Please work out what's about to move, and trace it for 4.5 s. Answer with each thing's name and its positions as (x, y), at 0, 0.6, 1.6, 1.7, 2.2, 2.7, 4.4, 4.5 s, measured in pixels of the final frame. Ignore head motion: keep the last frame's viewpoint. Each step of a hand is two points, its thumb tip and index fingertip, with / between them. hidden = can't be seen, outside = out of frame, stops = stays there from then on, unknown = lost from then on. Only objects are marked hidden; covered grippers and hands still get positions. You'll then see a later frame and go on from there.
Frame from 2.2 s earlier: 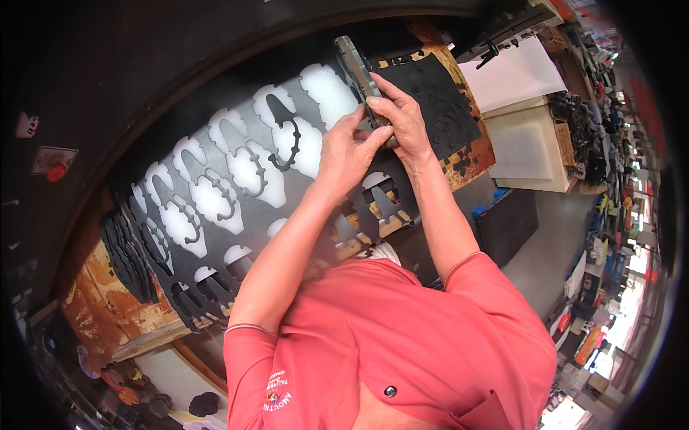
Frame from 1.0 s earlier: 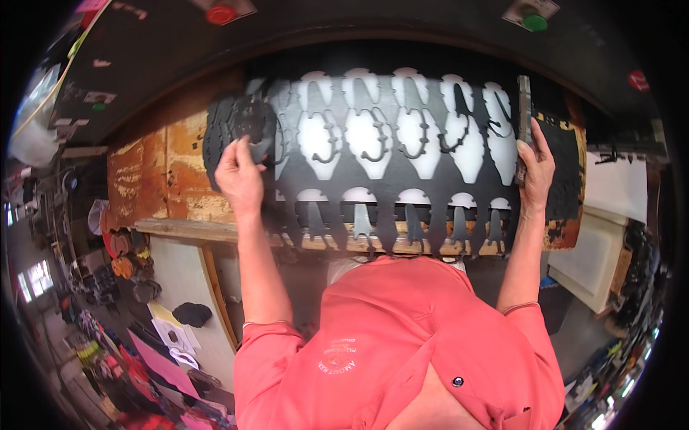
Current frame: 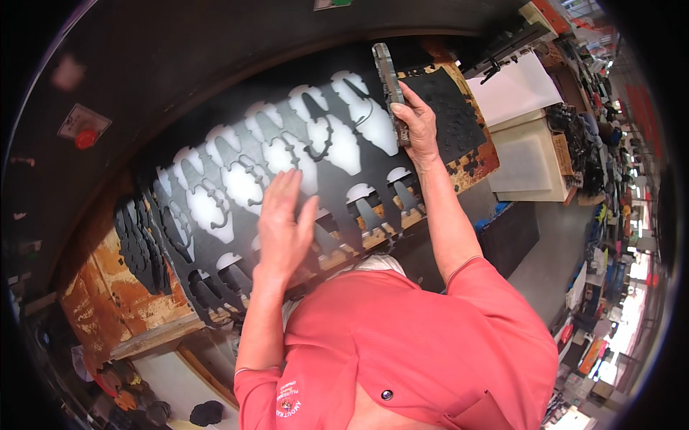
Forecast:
metal sole-shaped cutting die: (391, 92) (483, 86) (377, 107) (356, 117) (356, 140) (356, 140) (191, 183) (191, 187)
large black sheet with cutouts: (289, 188) (300, 176) (291, 167) (291, 167) (302, 164) (308, 174) (265, 173) (265, 173)
left hand: (308, 202)/(294, 176) (318, 201)/(307, 193) (402, 240)/(388, 248) (403, 248)/(390, 254) (181, 237)/(165, 237) (193, 237)/(177, 233) (202, 240)/(188, 224) (201, 248)/(190, 234)
right hand: (393, 106)/(393, 84) (510, 103)/(466, 64) (382, 139)/(381, 101) (359, 150)/(359, 109) (414, 116)/(427, 105) (441, 127)/(444, 126) (201, 225)/(193, 186) (206, 224)/(198, 184)

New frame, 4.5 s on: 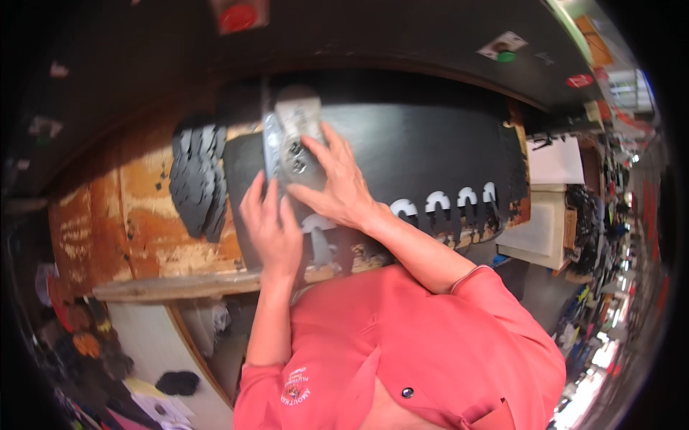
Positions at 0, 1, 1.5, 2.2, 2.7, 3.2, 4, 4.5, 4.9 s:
metal sole-shaped cutting die: (300, 138) hidden hidden (295, 156) (295, 156) (305, 141) (331, 137) (332, 135) (345, 132)
large black sheet with cutouts: (393, 156) (392, 206) (394, 202) (407, 185) (395, 163) (397, 148) stops
worn wooden sliding press table: (301, 177) (303, 178) (307, 181) (323, 183) (313, 178) (311, 168) stops
black sole cutout: hidden hidden hidden hidden hidden hidden (322, 145) (196, 154) (192, 161)
left hand: (280, 204)/(277, 185) (289, 216)/(283, 227) (284, 223)/(279, 231) (297, 238)/(295, 248) (311, 249)/(308, 262) (287, 194)/(285, 168) (324, 170)/(317, 160) (183, 186)/(193, 186) (177, 199)/(164, 199)
right hand: (300, 181)/(310, 138) (512, 240)/(508, 241) unknown

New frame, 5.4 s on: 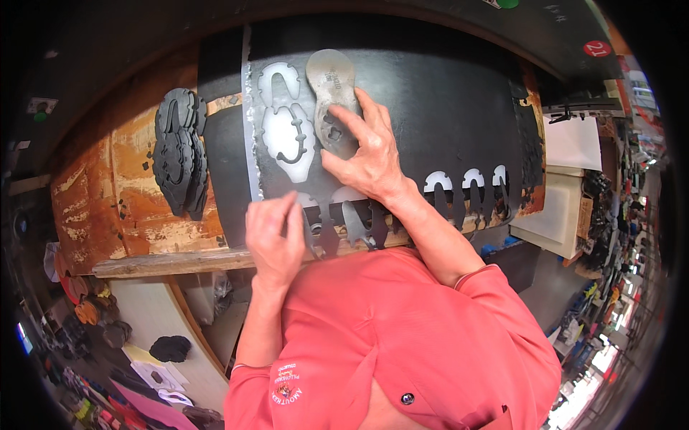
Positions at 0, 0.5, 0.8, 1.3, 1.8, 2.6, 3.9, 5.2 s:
metal sole-shaped cutting die: (334, 104) (325, 117) (325, 117) hidden hidden (332, 102) (390, 99) (403, 108)
large black sheet with cutouts: (398, 129) (391, 150) (382, 175) (383, 182) (381, 181) (400, 147) (383, 142) (383, 142)
worn wooden sliding press table: (307, 150) (326, 166) (341, 194) (344, 209) (329, 210) (309, 166) (295, 155) (295, 155)
black sole cutout: hidden hidden hidden hidden hidden hidden (340, 114) (459, 89)
left hand: (293, 206)/(291, 192) (297, 213)/(298, 210) (284, 206)/(283, 205) (293, 201)/(285, 212) (307, 208)/(293, 221) (313, 219)/(309, 222) (308, 135)/(299, 125) (288, 117)/(283, 115)
right hand: (329, 149)/(334, 105) (410, 110)/(418, 98) (537, 101)/(527, 105) (433, 169)/(437, 173) (437, 169)/(440, 174) (320, 147)/(332, 99) (399, 118)/(395, 88) (467, 77)/(463, 65)

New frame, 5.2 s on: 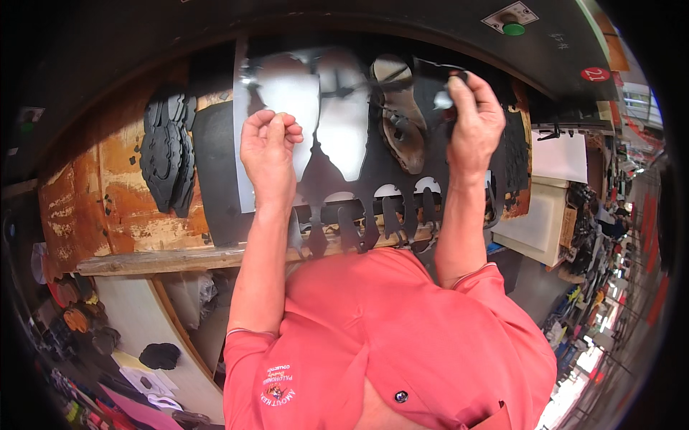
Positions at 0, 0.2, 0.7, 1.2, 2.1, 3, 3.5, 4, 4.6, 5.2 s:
metal sole-shaped cutting die: (399, 113) (399, 113) (399, 113) (399, 113) (395, 103) (396, 102) (394, 104) (399, 103) (381, 104) (393, 114)
worn wooden sliding press table: (296, 161) (296, 161) (296, 161) (296, 161) (296, 161) (296, 161) (296, 161) (296, 161) (296, 161) (349, 154)
black sole cutout: (452, 95) (504, 104) (527, 99) (346, 76) (165, 137) hidden hidden hidden hidden hidden
left hand: (281, 115)/(276, 112) (286, 117)/(285, 110) (314, 148)/(297, 125) (292, 154)/(291, 130) (154, 174)/(141, 173) (164, 171)/(135, 164) (165, 182)/(124, 174) (329, 161)/(309, 114) (314, 163)/(299, 125) (316, 180)/(313, 184)
right hand: (461, 83)/(457, 72) (510, 83)/(511, 76) (528, 76)/(525, 68) (298, 111)/(300, 96) (386, 144)/(413, 108) (381, 141)/(409, 105) (379, 139)/(408, 105) (379, 145)/(399, 108) (359, 146)/(382, 108) (479, 89)/(478, 90)

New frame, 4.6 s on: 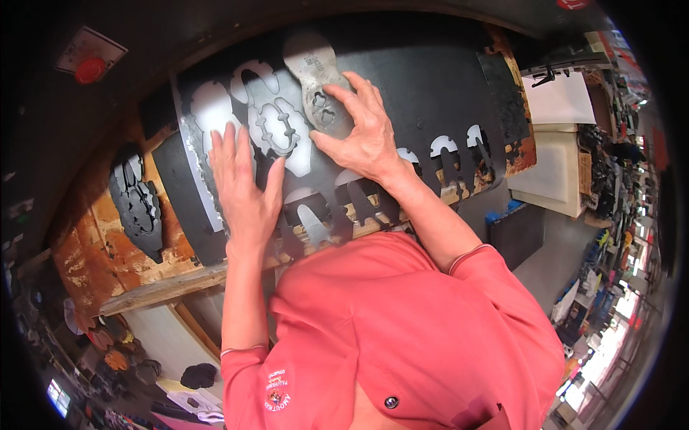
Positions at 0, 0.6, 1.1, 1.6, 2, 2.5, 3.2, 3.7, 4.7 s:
metal sole-shaped cutting die: (320, 85) (330, 92) hidden hidden hidden (306, 102) (357, 75) (362, 77) (383, 65)
large black sheet with cutouts: (339, 140) (352, 124) (352, 79) (359, 80) (371, 80) (355, 133) stops
worn wooden sliding press table: (296, 161) (311, 146) (321, 96) (331, 95) (337, 95) (315, 150) stops
black sole cutout: hidden hidden hidden hidden hidden hidden hidden (262, 99) (140, 193)
left hand: (275, 166)/(244, 134) (283, 181)/(280, 186) (235, 102)/(228, 110) (245, 103)/(232, 109) (261, 147)/(249, 152) (267, 156)/(260, 135) (353, 138)/(339, 119) (245, 154)/(254, 153) (221, 172)/(209, 158)
right hand: (319, 134)/(329, 88) (426, 34)/(426, 35) (362, 63)/(370, 70) (352, 64)/(359, 68) (346, 88)/(354, 85) (282, 143)/(293, 91) (348, 111)/(344, 72) (357, 103)/(351, 65) (372, 103)/(380, 62)

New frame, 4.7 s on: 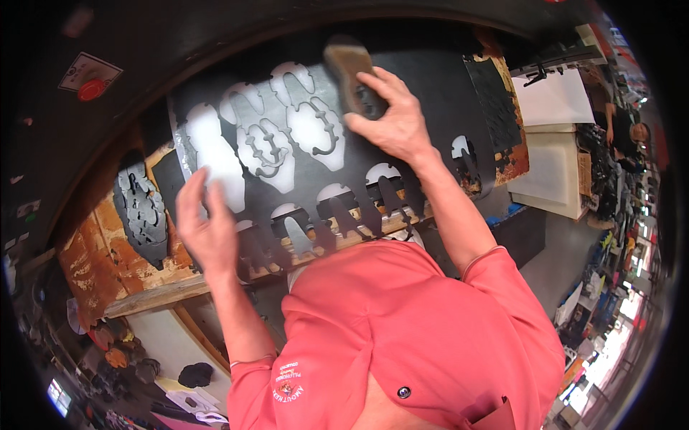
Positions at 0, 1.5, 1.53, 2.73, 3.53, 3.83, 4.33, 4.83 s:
metal sole-shaped cutting die: (356, 82) hidden hidden (352, 85) (386, 81) (390, 77) (393, 78) (411, 71)
large black sheet with cutouts: (344, 150) (338, 169) (337, 167) (340, 145) stops
black sole cutout: hidden hidden hidden hidden (373, 97) (286, 109) (141, 200) (146, 204)
left hand: (213, 187)/(202, 174) (307, 211)/(297, 221) (307, 211)/(297, 221) (342, 168)/(337, 145) (355, 122)/(355, 119) (256, 145)/(260, 143) (151, 224)/(153, 225) (212, 180)/(206, 166)
right hand: (354, 117)/(361, 76) (396, 160)/(398, 160) (396, 159)/(399, 159) (351, 127)/(360, 84) (397, 97)/(387, 71) (402, 95)/(395, 69) (404, 95)/(398, 68) (403, 105)/(415, 68)

